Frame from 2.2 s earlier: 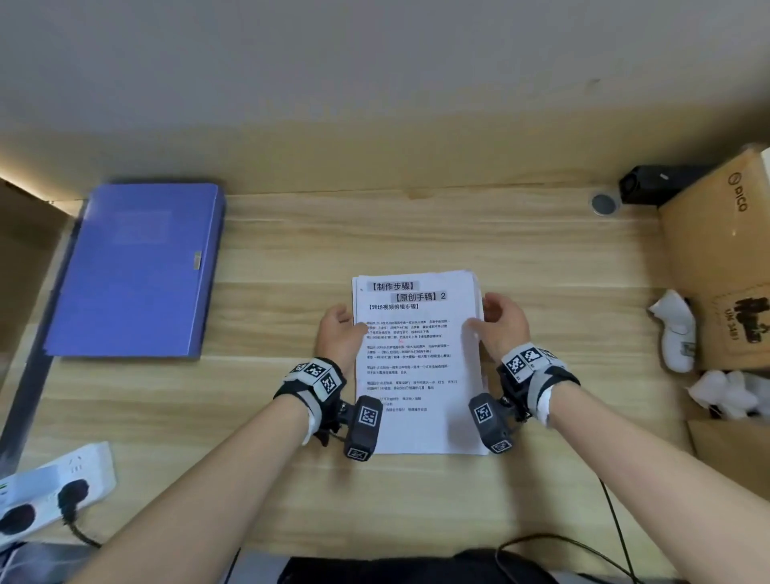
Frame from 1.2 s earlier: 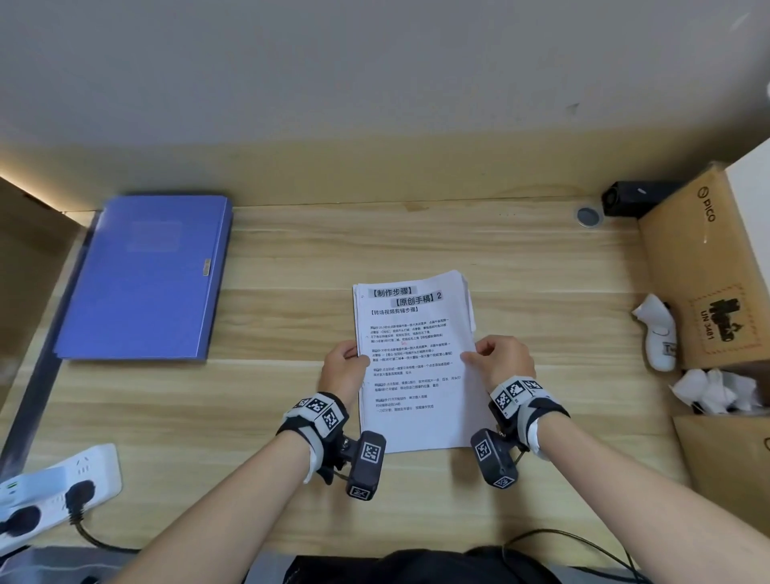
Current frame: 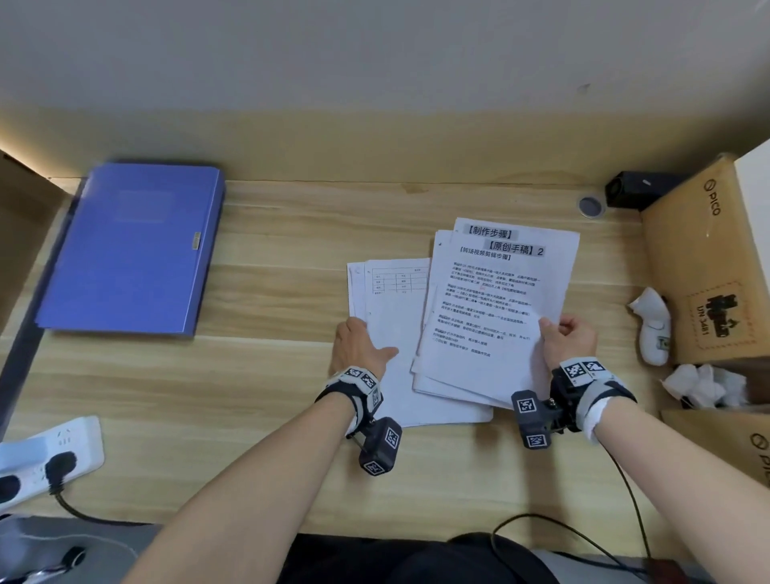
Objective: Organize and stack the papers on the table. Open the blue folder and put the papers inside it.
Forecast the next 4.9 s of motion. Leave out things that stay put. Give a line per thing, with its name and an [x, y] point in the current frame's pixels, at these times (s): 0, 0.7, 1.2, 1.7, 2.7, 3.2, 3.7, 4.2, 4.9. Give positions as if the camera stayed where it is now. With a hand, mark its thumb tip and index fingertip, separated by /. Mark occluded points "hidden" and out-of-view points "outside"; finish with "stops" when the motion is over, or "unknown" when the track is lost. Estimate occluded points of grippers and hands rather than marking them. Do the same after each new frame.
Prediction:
stack of printed papers: [479, 321] [467, 323] [431, 327] [411, 335] [422, 335] [430, 332] stops
blue box folder: [132, 246] [132, 246] [132, 246] [132, 246] [132, 246] [132, 246] [132, 246] [146, 249] [241, 283]
left hand: [395, 348]/[365, 331] [380, 353]/[373, 358] [354, 346]/[344, 333] [354, 344]/[357, 334] [377, 344]/[382, 328] [348, 322]/[335, 300] [164, 271]/[159, 253] [57, 279]/[42, 263] [159, 326]/[153, 298]
right hand: [547, 318]/[550, 320] [529, 322]/[533, 320] [482, 322]/[486, 323] [465, 326]/[461, 336] [463, 334]/[474, 322] [470, 308]/[492, 293] [300, 266]/[305, 256] [185, 281]/[189, 269] [290, 329]/[289, 294]

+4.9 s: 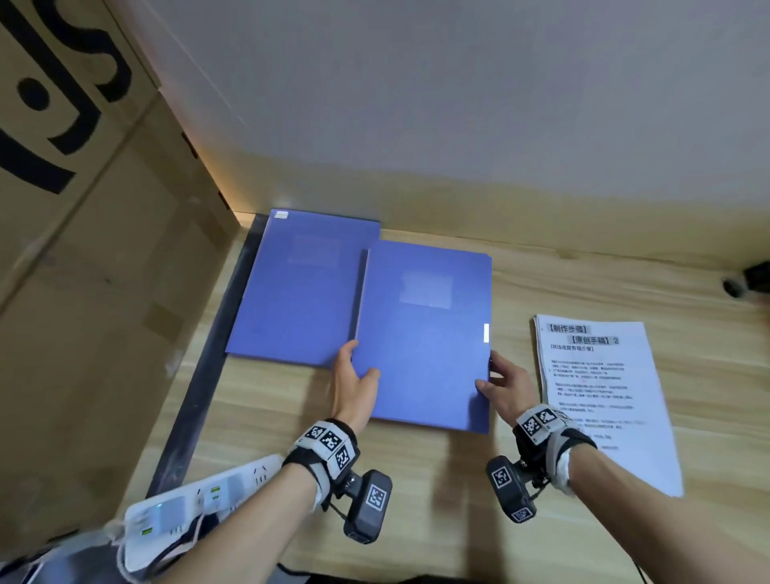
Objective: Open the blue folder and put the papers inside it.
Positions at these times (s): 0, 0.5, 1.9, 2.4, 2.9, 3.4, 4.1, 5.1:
stack of printed papers: [605, 400] [605, 400] [605, 400] [605, 400] [605, 400] [605, 400] [624, 406] [525, 370]
blue box folder: [423, 332] [446, 367] [433, 365] [402, 359] [445, 365] [427, 363] [367, 355] [367, 355]
left hand: [370, 371]/[356, 341] [415, 410]/[398, 381] [510, 379]/[492, 370] [340, 399]/[358, 337] [368, 413]/[363, 379] [513, 390]/[504, 356] [607, 436]/[591, 422] [481, 380]/[484, 371]
right hand: [480, 384]/[476, 349] [519, 423]/[511, 404] [536, 399]/[519, 378] [491, 412]/[472, 398] [517, 433]/[502, 412] [606, 407]/[600, 384] [657, 413]/[654, 407] [573, 373]/[569, 358]

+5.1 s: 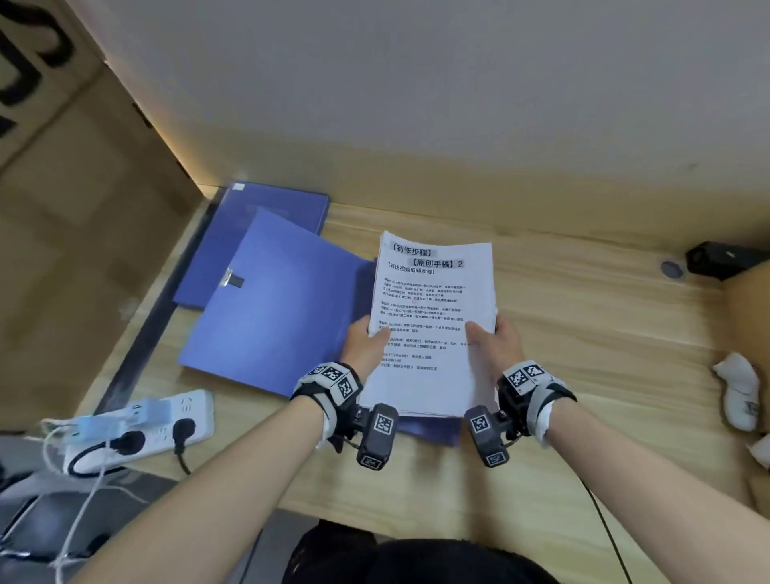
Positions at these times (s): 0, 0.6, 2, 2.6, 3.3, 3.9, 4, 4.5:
stack of printed papers: [431, 325] [298, 307] [404, 334] [420, 340] stops
blue box folder: [331, 325] [408, 349] [395, 360] [383, 356] [392, 347] [424, 344] [427, 341] [430, 339]
left hand: [387, 331]/[394, 325] [260, 292]/[270, 297] [360, 340]/[363, 329] [407, 349]/[383, 339] [352, 324]/[347, 305] [248, 314]/[252, 292] [256, 314]/[266, 275] [422, 318]/[411, 278]
right hand: [473, 329]/[474, 317] [433, 334]/[429, 320] [460, 338]/[469, 313] [469, 346]/[483, 318] [454, 349]/[460, 323] [403, 364]/[398, 351] [406, 361]/[401, 350] [455, 317]/[449, 311]

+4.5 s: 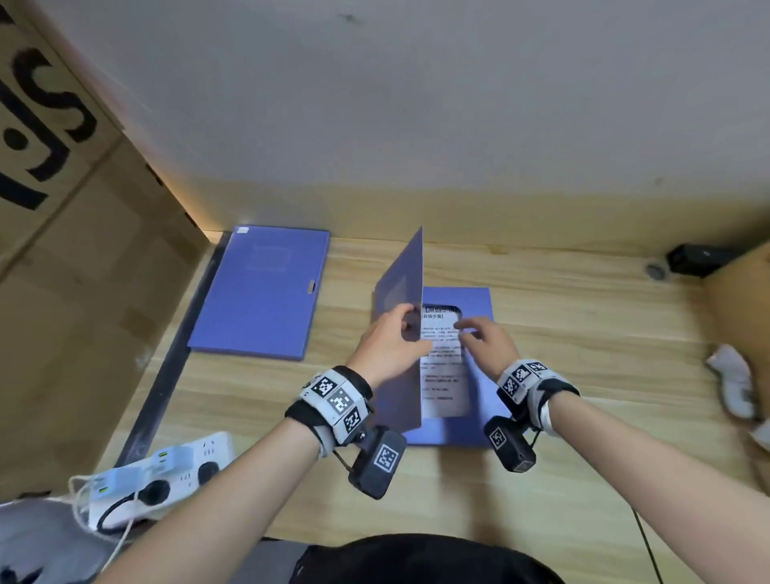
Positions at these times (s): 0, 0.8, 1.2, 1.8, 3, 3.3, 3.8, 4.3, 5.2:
blue box folder: [433, 359] [440, 357] [442, 359] [438, 362] [261, 281] stops
left hand: [430, 341]/[415, 304] [406, 367]/[381, 354] [406, 366]/[382, 356] [411, 365]/[389, 368] [218, 272]/[216, 272] [217, 276]/[220, 273] [223, 275]/[210, 270] [232, 285]/[212, 278] [229, 280]/[196, 263]
right hand: [458, 337]/[452, 331] [486, 351]/[498, 360] [491, 356]/[498, 359] [490, 356]/[496, 350] [309, 289]/[306, 286] [302, 290]/[293, 275] [300, 283]/[311, 277] [305, 311]/[300, 292] [304, 309]/[317, 293]

